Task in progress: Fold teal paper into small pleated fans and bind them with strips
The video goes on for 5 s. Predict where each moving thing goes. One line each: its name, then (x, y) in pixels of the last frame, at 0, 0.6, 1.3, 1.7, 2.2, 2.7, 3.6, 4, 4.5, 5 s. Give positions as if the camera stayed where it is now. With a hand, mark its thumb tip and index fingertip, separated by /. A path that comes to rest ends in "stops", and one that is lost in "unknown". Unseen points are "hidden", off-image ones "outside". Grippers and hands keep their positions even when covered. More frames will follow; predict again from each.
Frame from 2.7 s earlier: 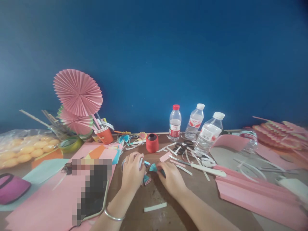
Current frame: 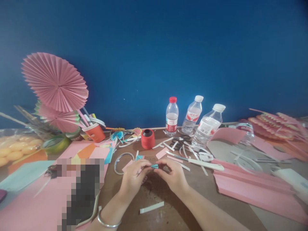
teal pleated paper fan: (154, 166) (155, 167) (154, 169) (153, 167) (153, 168) (152, 174) (154, 177) stops
white utility knife: (204, 164) (204, 164) (204, 164) (204, 164) (204, 164) (204, 164) (204, 164) (197, 163) (196, 156) (191, 151)
left hand: (149, 167)/(150, 167) (150, 167)/(152, 168) (150, 168)/(151, 172) (148, 167)/(149, 170) (145, 166)/(147, 169) (137, 154)/(139, 155) (131, 137)/(133, 140) (147, 122)/(148, 126) (147, 113)/(147, 117) (164, 116)/(163, 122)
right hand: (156, 169)/(156, 165) (156, 170)/(157, 167) (157, 168)/(158, 172) (159, 166)/(160, 169) (154, 174)/(155, 167) (159, 171)/(153, 165) (175, 160)/(168, 157) (207, 165)/(200, 164) (202, 161)/(198, 160) (182, 157)/(182, 151)

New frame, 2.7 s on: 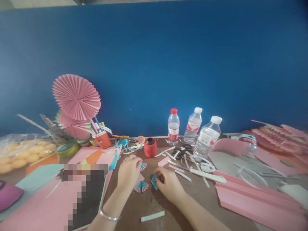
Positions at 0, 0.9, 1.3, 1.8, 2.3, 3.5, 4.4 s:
white utility knife: (206, 175) (206, 175) (199, 173) (198, 166) (192, 160) (165, 146) (162, 149)
left hand: (141, 161)/(143, 162) (136, 144)/(138, 148) (150, 131)/(151, 135) (151, 122)/(151, 126) (166, 126)/(166, 131) (159, 122)/(158, 126) (150, 123)/(151, 125)
right hand: (161, 179)/(155, 172) (176, 169)/(170, 166) (209, 176)/(203, 175) (204, 172)/(200, 170) (184, 166)/(184, 160) (156, 154)/(161, 145) (152, 161)/(156, 147)

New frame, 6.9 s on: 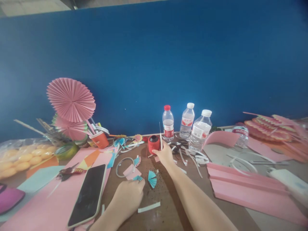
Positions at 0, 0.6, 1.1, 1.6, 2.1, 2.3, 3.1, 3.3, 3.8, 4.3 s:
white utility knife: (161, 142) (162, 141) (161, 141) (158, 138) (143, 185) (145, 187) (149, 189) (149, 188) (147, 200) (192, 162)
left hand: (138, 187)/(141, 189) (125, 116)/(123, 117) unknown
right hand: (155, 150)/(157, 141) (155, 151)/(158, 140) (154, 151)/(158, 139) (160, 145)/(157, 141) (153, 195)/(139, 186) (154, 196)/(141, 188) (154, 196)/(147, 187) (154, 195)/(147, 188) (152, 205)/(144, 198) (190, 164)/(188, 161)

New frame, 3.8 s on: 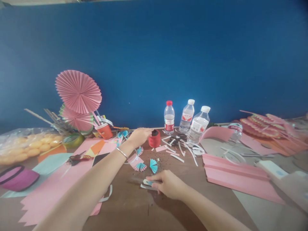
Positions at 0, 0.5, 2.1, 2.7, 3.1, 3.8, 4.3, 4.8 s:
teal and pink pleated paper fan: (141, 167) (141, 167) hidden (150, 166) (150, 159) (150, 159) (152, 160) (149, 159)
white utility knife: (149, 183) (190, 153) (198, 163) stops
left hand: (151, 134)/(154, 133) (139, 138)/(138, 146) unknown
right hand: (153, 185)/(147, 180) (188, 153)/(186, 151) (158, 170)/(156, 168) (160, 169)/(156, 166) (158, 166)/(156, 162) (157, 158)/(155, 159) (163, 151)/(161, 152) (170, 148)/(167, 147)

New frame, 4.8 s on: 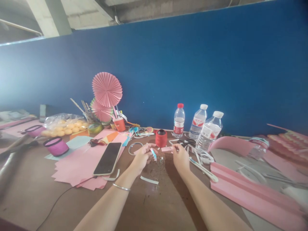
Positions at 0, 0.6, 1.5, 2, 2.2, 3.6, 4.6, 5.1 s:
teal and pink pleated paper fan: (153, 153) (154, 153) (154, 161) (158, 158) (158, 158) (154, 157) (148, 159) (151, 158)
left hand: (154, 153)/(156, 146) (154, 151)/(156, 146) (157, 153)/(159, 147) (156, 155)/(158, 152) (156, 153)/(157, 156) (156, 152)/(157, 156) (151, 152)/(152, 155) (155, 152)/(154, 157)
right hand: (174, 147)/(172, 146) (168, 154)/(165, 145) (156, 157)/(159, 160) (159, 155)/(161, 158) (160, 154)/(162, 157) (162, 156)/(161, 159) (157, 158)/(155, 161) (160, 157)/(161, 161)

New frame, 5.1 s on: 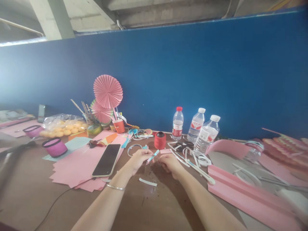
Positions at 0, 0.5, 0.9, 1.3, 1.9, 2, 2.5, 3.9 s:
teal pleated paper fan: (155, 154) (155, 152) (154, 150) (153, 150) (158, 156) (162, 161) (157, 160) (157, 153)
teal and pink pleated paper fan: (150, 160) (151, 158) (151, 157) (151, 157) (154, 162) (154, 167) (152, 163) (153, 160)
left hand: (154, 154)/(153, 159) (155, 154)/(155, 155) (154, 153)/(154, 153) (153, 153)/(153, 155) (157, 156)/(156, 162) (159, 162)/(158, 166) (151, 160)/(153, 162) (155, 153)/(154, 159)
right hand: (159, 159)/(160, 163) (159, 159)/(159, 163) (159, 158)/(159, 161) (162, 154)/(161, 158) (162, 157)/(162, 161) (161, 157)/(162, 162) (157, 159)/(157, 165) (157, 156)/(156, 157)

